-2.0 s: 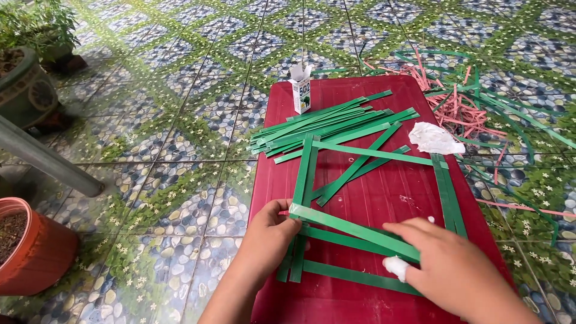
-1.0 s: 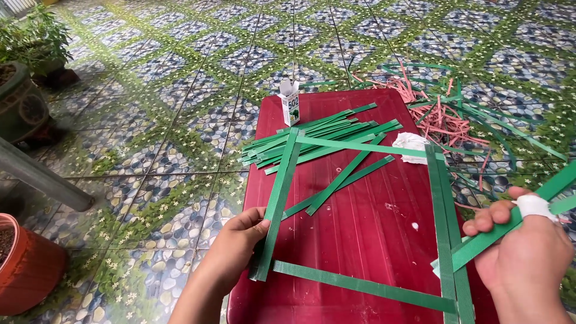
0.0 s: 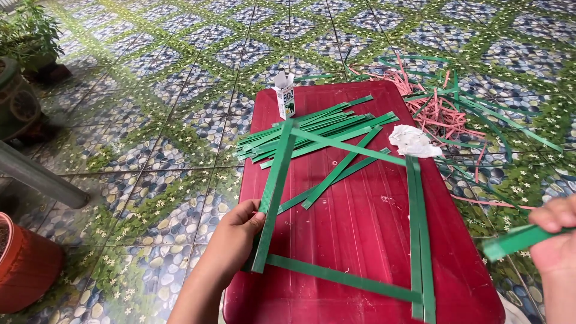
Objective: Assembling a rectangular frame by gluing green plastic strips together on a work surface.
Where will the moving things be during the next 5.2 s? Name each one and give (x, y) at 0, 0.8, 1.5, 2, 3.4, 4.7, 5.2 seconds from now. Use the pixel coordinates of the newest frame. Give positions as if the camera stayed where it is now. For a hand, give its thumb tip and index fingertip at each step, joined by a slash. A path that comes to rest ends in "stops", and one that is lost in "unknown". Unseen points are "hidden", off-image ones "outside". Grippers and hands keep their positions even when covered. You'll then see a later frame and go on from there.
rectangular frame of green strips: (347, 214) (379, 266) (369, 243) stops
bunch of three green strips: (549, 231) (438, 194) (431, 190) (429, 179) (331, 229) (329, 228) (326, 218)
left hand: (262, 214)/(275, 214) (323, 209)/(318, 197) (303, 146)/(306, 144) (274, 212)/(274, 204) (336, 234)/(341, 232) (326, 225)/(322, 230) (328, 224)/(328, 216)
right hand: outside (440, 226)/(440, 233) (432, 216)/(447, 207) (435, 200)/(434, 207) (348, 249)/(338, 262) (351, 252)/(347, 251) unknown

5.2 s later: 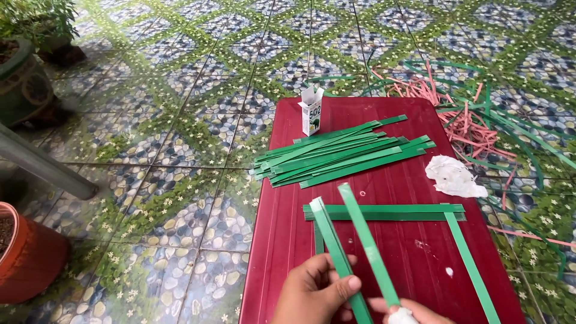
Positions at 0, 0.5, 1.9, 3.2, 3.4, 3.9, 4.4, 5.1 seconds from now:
bunch of three green strips: (356, 265) (358, 253) (360, 290) stops
left hand: (359, 277)/(357, 262) (345, 258)/(319, 232) (263, 241)/(250, 242) (262, 244)/(253, 247) (262, 244)/(255, 249) (263, 244)/(255, 248) stops

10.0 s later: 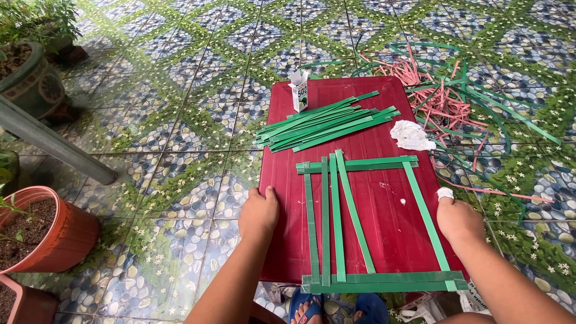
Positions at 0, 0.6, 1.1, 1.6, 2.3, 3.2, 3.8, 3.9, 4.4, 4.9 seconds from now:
bunch of three green strips: (338, 217) (338, 217) (338, 217) (338, 217) (338, 217) (338, 217) (348, 207) (343, 207) (344, 204) (348, 198)
left hand: (267, 187)/(260, 195) (267, 187)/(260, 195) (267, 187)/(260, 194) (267, 187)/(260, 194) (268, 187)/(260, 194) (267, 187)/(259, 194) (360, 210)/(325, 186) (347, 194)/(326, 187) (334, 190)/(338, 193) (338, 190)/(337, 189)

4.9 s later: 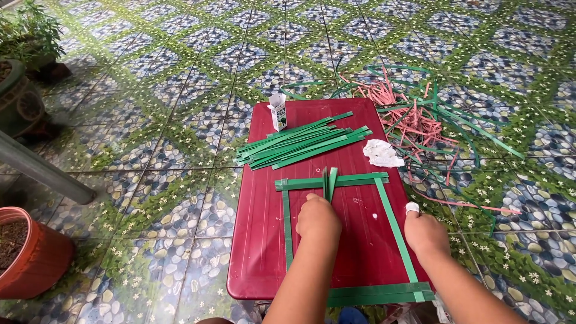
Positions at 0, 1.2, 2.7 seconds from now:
bunch of three green strips: (326, 216) (321, 180) (313, 160)
left hand: (316, 208)/(315, 207) (321, 183)/(321, 180) (285, 176)/(275, 170)

